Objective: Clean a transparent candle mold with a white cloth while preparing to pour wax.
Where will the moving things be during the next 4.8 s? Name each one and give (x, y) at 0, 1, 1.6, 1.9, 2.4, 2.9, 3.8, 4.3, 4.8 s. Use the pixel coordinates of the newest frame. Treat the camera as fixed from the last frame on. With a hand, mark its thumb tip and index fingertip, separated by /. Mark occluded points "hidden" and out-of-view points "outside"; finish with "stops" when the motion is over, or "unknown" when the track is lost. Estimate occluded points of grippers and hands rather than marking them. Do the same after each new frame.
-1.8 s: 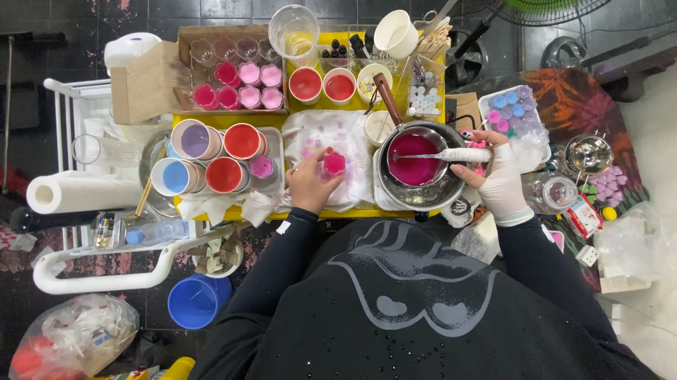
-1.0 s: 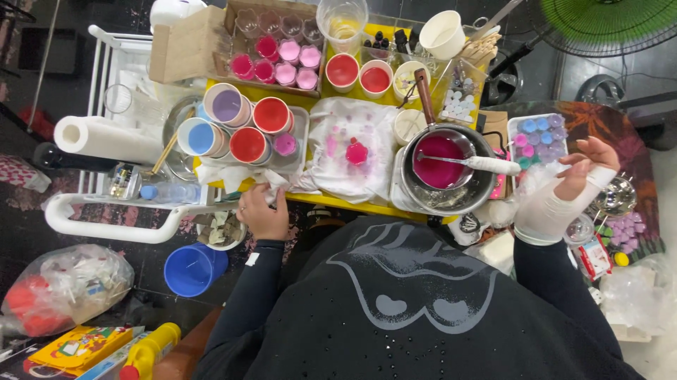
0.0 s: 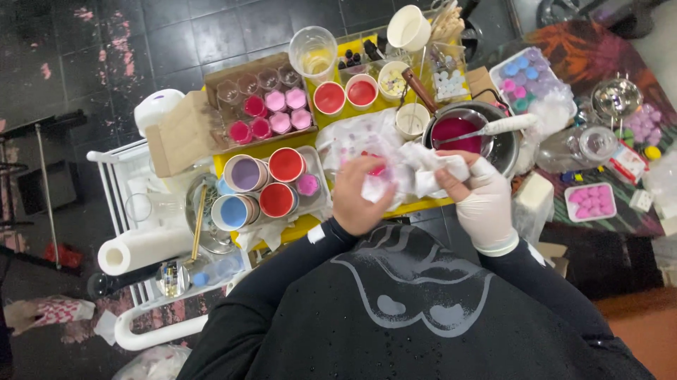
small glass mold filled with magenta wax: (377, 167) (370, 167) (362, 170) (358, 177) (360, 185) stops
crumpled white wiping cloth: (434, 169) (428, 173) (420, 168) (391, 159) (378, 178) (408, 173) (394, 183) (391, 181) (387, 194)
left hand: (394, 185)/(381, 163) (378, 178)/(360, 161) (371, 179)/(354, 165) (366, 187)/(346, 170) (368, 196)/(348, 180) stops
right hand: (439, 172)/(439, 157) (435, 179)/(432, 161) (417, 173)/(415, 156) (392, 165)/(388, 148) (378, 174)/(364, 165) (417, 167)/(400, 151) (394, 185)/(387, 164) (391, 179)/(372, 154) (384, 194)/(367, 166)

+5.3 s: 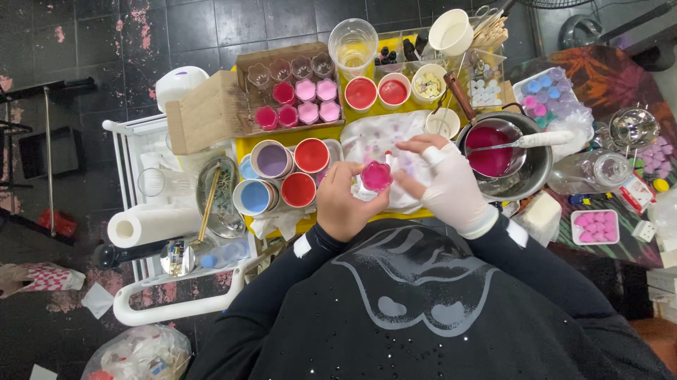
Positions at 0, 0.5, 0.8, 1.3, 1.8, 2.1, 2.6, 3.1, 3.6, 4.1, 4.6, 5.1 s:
small glass mold filled with magenta wax: (376, 176) (367, 177) (358, 177) (328, 143) (269, 110) (245, 97) (244, 100) (244, 101) stops
crumpled white wiping cloth: (365, 189) (361, 188) (360, 186) (364, 188) (364, 188) (364, 188) (364, 188) (364, 188) (364, 188) (364, 188) (372, 178) (379, 187)
left hand: (385, 188)/(363, 170) (379, 191)/(358, 170) (375, 186)/(356, 166) (359, 200)/(325, 168) (305, 236)/(293, 223) (279, 240)/(269, 232) (267, 239)/(257, 231) (264, 239)/(253, 230) (263, 239)/(250, 230) (285, 241)/(277, 231) (357, 221)/(353, 207) (376, 200)/(376, 190)
right hand: (396, 178)/(400, 144) (367, 194)/(361, 149) (365, 190)/(353, 150) (342, 159)/(339, 123) (271, 113)/(263, 78) (256, 108)/(254, 84) (257, 109)/(256, 84) (258, 108)/(262, 69) (259, 111)/(264, 74) (291, 104)/(306, 104) (382, 204)/(368, 178) (391, 196)/(389, 182)

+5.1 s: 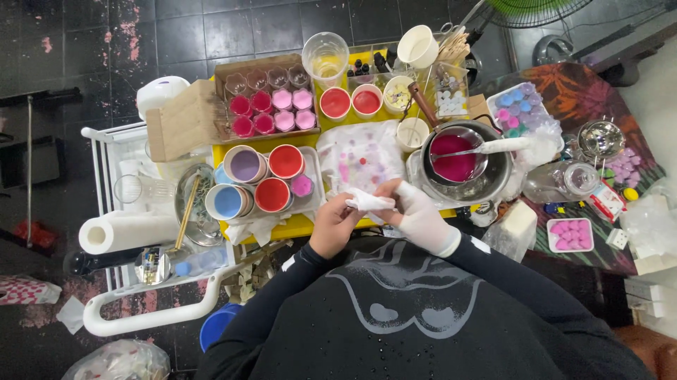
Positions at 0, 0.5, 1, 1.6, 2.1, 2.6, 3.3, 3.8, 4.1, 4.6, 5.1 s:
crumpled white wiping cloth: (369, 202) (381, 206) (403, 209) (388, 213) (401, 188) (413, 199) (417, 205) (420, 209) (407, 210) (415, 213) (415, 204)
empty clear glass mold: (236, 82) (236, 82) (236, 82) (284, 97) (328, 110) (398, 199) (402, 213) (396, 212) (399, 213) (400, 210) (405, 213)
left hand: (364, 213)/(366, 204) (346, 203)/(340, 197) (277, 87)/(261, 79) (295, 86)/(280, 79) (329, 127)/(328, 99) (390, 218)/(402, 170) (406, 234)/(408, 176) (396, 223)/(396, 179) (406, 229)/(413, 184) (402, 229)/(403, 191) (405, 232)/(406, 195)
right hand: (378, 211)/(378, 198) (385, 206)/(379, 203) (400, 214)/(403, 202) (388, 217)/(387, 204) (402, 194)/(402, 180) (408, 200)/(405, 175) (411, 203)/(414, 177) (407, 221)/(416, 185) (403, 209)/(417, 204) (422, 207)/(413, 177) (425, 196)/(410, 194)

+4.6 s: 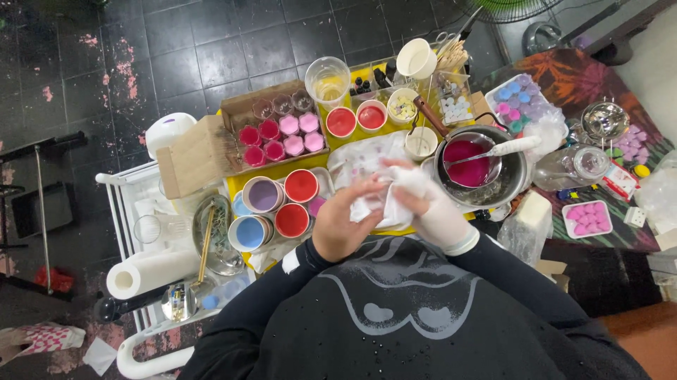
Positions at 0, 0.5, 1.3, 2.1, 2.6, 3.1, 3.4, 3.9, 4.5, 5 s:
crumpled white wiping cloth: (394, 195) (392, 187) (394, 190) (415, 209) (405, 206) (420, 198) (413, 215) (425, 202) (410, 201) (419, 216)
empty clear glass mold: (372, 196) (379, 198) (381, 199) (370, 201) (374, 204) (379, 212) (378, 212) (386, 214) (395, 216) (390, 208)
left hand: (386, 213)/(375, 178) (389, 216)/(377, 181) (391, 218)/(366, 175) (348, 187)/(385, 186) (363, 210)/(380, 188) (369, 219)/(382, 191) (373, 217)/(382, 192) (365, 208)/(391, 192) (391, 227)/(396, 196) (389, 226)/(389, 189)
right hand: (398, 187)/(383, 162) (398, 176)/(385, 179) (397, 174)/(390, 174) (406, 233)/(409, 213) (397, 210)/(397, 191) (409, 192)/(411, 182) (400, 220)/(397, 206) (412, 201)/(413, 187) (401, 201)/(411, 196) (405, 217)/(389, 185)

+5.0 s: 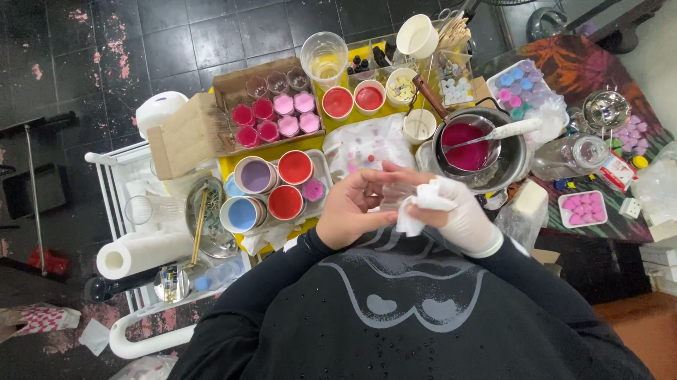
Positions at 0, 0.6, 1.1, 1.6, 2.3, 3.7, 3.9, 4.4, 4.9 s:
crumpled white wiping cloth: (423, 206) (444, 175) (431, 214) (426, 208) (424, 213) (427, 205) (420, 206) (417, 208) (421, 173)
empty clear glass mold: (395, 197) (388, 209) (376, 199) (387, 200) (391, 200) (345, 146) stops
empty clear glass mold: (256, 88) (256, 88) (256, 88) (256, 88) (256, 88) (256, 88) (266, 94) (291, 109) (315, 123)
left hand: (392, 217)/(393, 179) (375, 219)/(398, 189) (354, 196)/(391, 180) (376, 208)/(395, 177) (394, 212)/(395, 177) (292, 110)/(282, 101) (254, 91)/(233, 78) (257, 89)/(221, 57) (317, 141)/(316, 113)
right hand: (409, 208)/(394, 175) (443, 164)/(420, 161) (418, 232)/(423, 222) (400, 213)/(415, 201) (395, 214)/(388, 185) (418, 189)/(400, 197) (411, 194)/(394, 201) (409, 191)/(395, 198) (403, 180)/(396, 166)

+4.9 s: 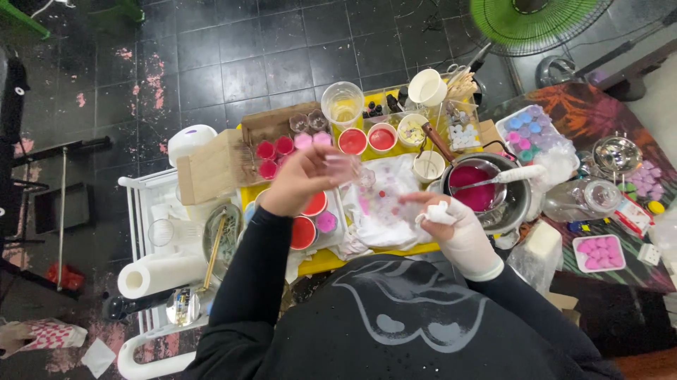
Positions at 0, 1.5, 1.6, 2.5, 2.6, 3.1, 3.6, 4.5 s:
crumpled white wiping cloth: (438, 214) (421, 240) (428, 237) (466, 259) (462, 269) (448, 262) (444, 267) (458, 251)
empty clear glass mold: (341, 167) (407, 251) (407, 251) (402, 255) (400, 252) (408, 253) (403, 249) (405, 246)
left hand: (339, 180)/(340, 154) (406, 256)/(405, 216) (406, 256)/(405, 222) (380, 244)/(415, 237) (378, 242)/(413, 237) (393, 250)/(409, 227) (388, 247)/(402, 223) (397, 259)/(403, 224)
right hand: (420, 221)/(414, 206) (409, 259)/(397, 216) (411, 249)/(397, 214) (442, 263)/(456, 241) (442, 281)/(447, 256) (425, 272)/(434, 239) (426, 276)/(428, 246) (421, 256)/(441, 249)

